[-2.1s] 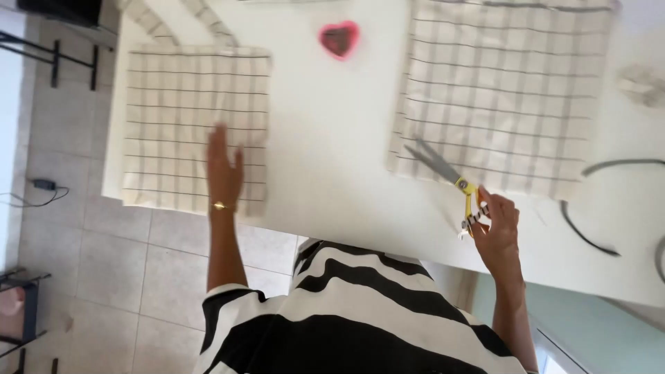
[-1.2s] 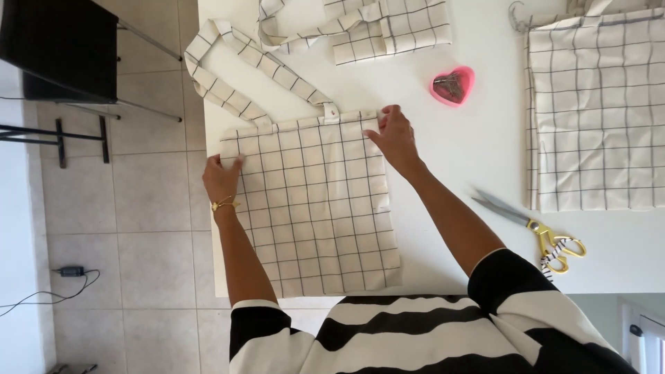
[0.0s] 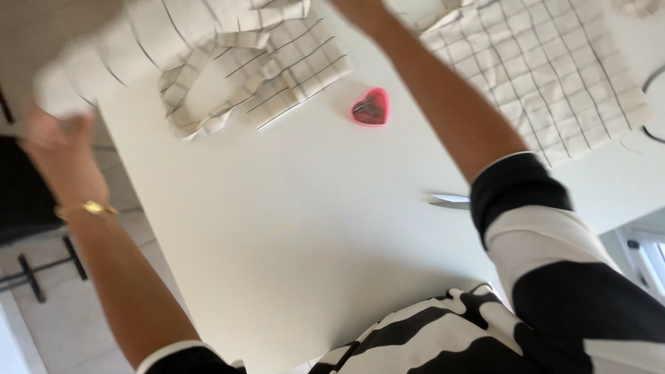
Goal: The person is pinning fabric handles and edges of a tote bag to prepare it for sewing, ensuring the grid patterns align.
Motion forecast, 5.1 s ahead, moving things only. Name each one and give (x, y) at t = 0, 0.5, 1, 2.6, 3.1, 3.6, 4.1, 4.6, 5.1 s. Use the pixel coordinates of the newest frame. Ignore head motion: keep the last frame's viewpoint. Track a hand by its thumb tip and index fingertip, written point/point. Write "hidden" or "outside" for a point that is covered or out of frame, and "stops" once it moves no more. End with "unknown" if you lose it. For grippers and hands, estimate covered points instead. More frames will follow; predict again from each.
yellow-handled scissors: (455, 202) (507, 200) (627, 201) outside stops
cream grid-pattern tote bag: (161, 33) (291, 66) (291, 66) (291, 66) hidden hidden hidden hidden hidden
cream grid-pattern tote bag with dark overlocked edge: (540, 78) (540, 78) (540, 78) outside outside (408, 231) (387, 238) (391, 232) (382, 237)
left hand: (91, 109)/(58, 91) (356, 135)/(359, 113) (572, 104)/(609, 87) unknown

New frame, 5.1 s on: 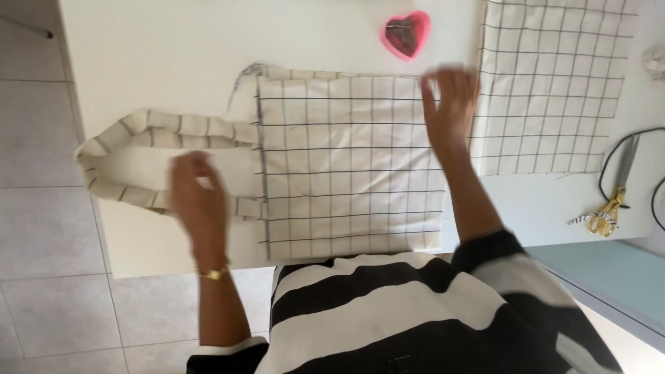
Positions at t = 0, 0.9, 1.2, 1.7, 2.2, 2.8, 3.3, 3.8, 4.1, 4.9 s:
cream grid-pattern tote bag with dark overlocked edge: (353, 164) (353, 164) (353, 164) (354, 160) (357, 151) (354, 144) stops
left hand: (201, 169)/(204, 160) (198, 158)/(198, 147) (217, 137)/(210, 122) (253, 138)/(237, 133) (245, 138)/(245, 135) (246, 151)/(255, 141) (254, 136)/(236, 151) (251, 139)/(226, 151) (245, 138)/(240, 144) (249, 141)/(233, 123)
right hand: (420, 87)/(423, 85) (414, 38)/(420, 41) (318, 119)/(320, 119) (276, 160)/(276, 157) (275, 162)/(275, 162) (287, 89)/(293, 99) (279, 66)/(282, 71) (277, 67)/(272, 73) (262, 149)/(264, 149) (258, 149)/(264, 149)

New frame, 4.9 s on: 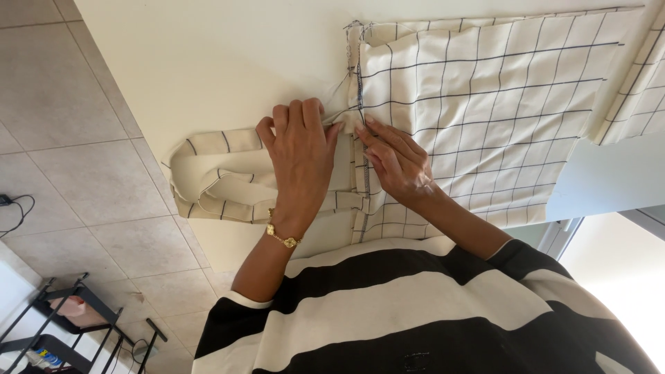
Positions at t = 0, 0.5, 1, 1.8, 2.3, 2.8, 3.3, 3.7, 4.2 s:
left hand: (335, 126)/(319, 111) (334, 128)/(331, 123) (330, 125)/(329, 128) (341, 133)/(342, 128) (342, 135)/(342, 128) (336, 134)/(335, 124) (341, 138)/(353, 133) (351, 139)/(356, 131) (356, 140)/(360, 132)
right hand: (361, 151)/(366, 147) (364, 131)/(355, 128) (366, 128)/(354, 123) (367, 124)/(360, 123) (362, 128)/(359, 128) (357, 125)/(356, 123) (366, 130)/(366, 128) (371, 130)/(372, 128) (372, 129)/(371, 126)

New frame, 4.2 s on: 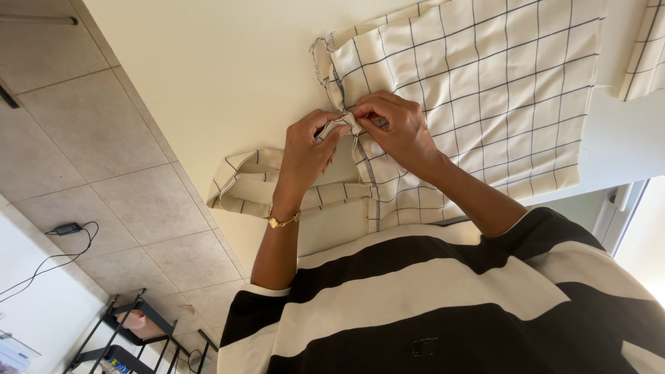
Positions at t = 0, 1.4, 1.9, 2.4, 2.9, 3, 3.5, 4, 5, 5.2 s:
cream grid-pattern tote bag with dark overlocked edge: (470, 106) (461, 117) (456, 121) (449, 134) (452, 124) (450, 120) (458, 120) stops
left hand: (342, 130)/(347, 122) (317, 164)/(297, 132) (330, 180)/(320, 165) (331, 199)/(335, 199) (347, 199)/(337, 199) (342, 201)/(338, 202) (355, 190)/(338, 190) (348, 184)/(333, 183) (340, 188)/(336, 185) (342, 192)/(339, 190)
right hand: (359, 118)/(357, 115) (366, 138)/(364, 109) (371, 167)/(372, 130) (352, 186)/(342, 172) (361, 183)/(361, 175) (363, 184)/(360, 175) (357, 180)/(363, 172) (360, 169)/(361, 164) (363, 205)/(354, 200) (430, 91)/(418, 82)

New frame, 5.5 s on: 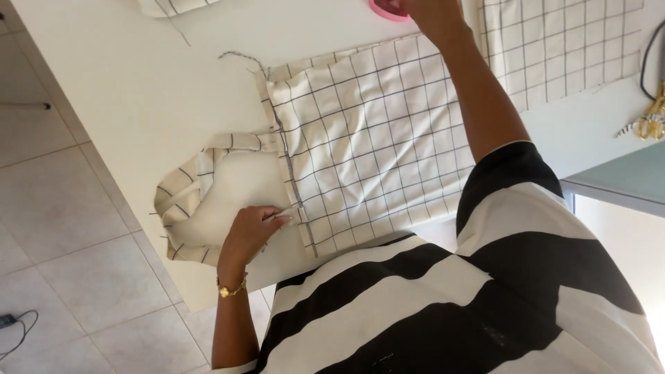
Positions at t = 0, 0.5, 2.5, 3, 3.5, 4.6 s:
right hand: (371, 85)/(365, 81) (391, 42)/(399, 39) unknown

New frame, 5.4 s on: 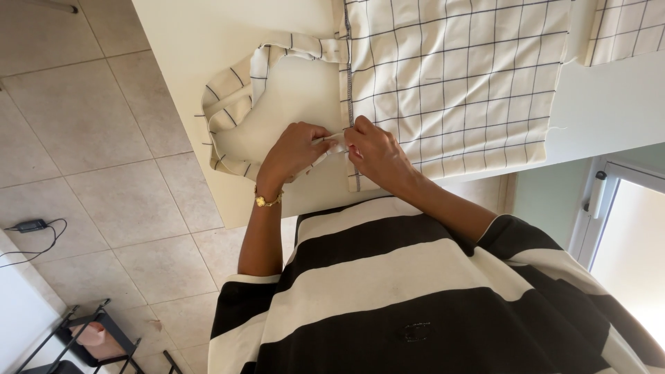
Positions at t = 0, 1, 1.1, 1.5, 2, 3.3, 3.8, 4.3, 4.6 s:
cream grid-pattern tote bag with dark overlocked edge: (452, 78) (459, 69) (456, 72) (460, 75) (455, 76) (454, 83) (456, 73) (459, 68) (458, 60)
left hand: (331, 145)/(334, 146) (337, 150)/(337, 141) (337, 150)/(335, 138) (337, 149)/(339, 141) (339, 148)/(346, 143) (289, 147)/(291, 138) (338, 45)/(319, 29) (360, 12)/(338, 5) outside
right hand: (351, 147)/(348, 145) (352, 140)/(350, 138) (352, 141)/(350, 138) (351, 143)/(348, 140) (354, 142)/(350, 141) (371, 141)/(361, 135) (471, 66)/(476, 40) outside outside

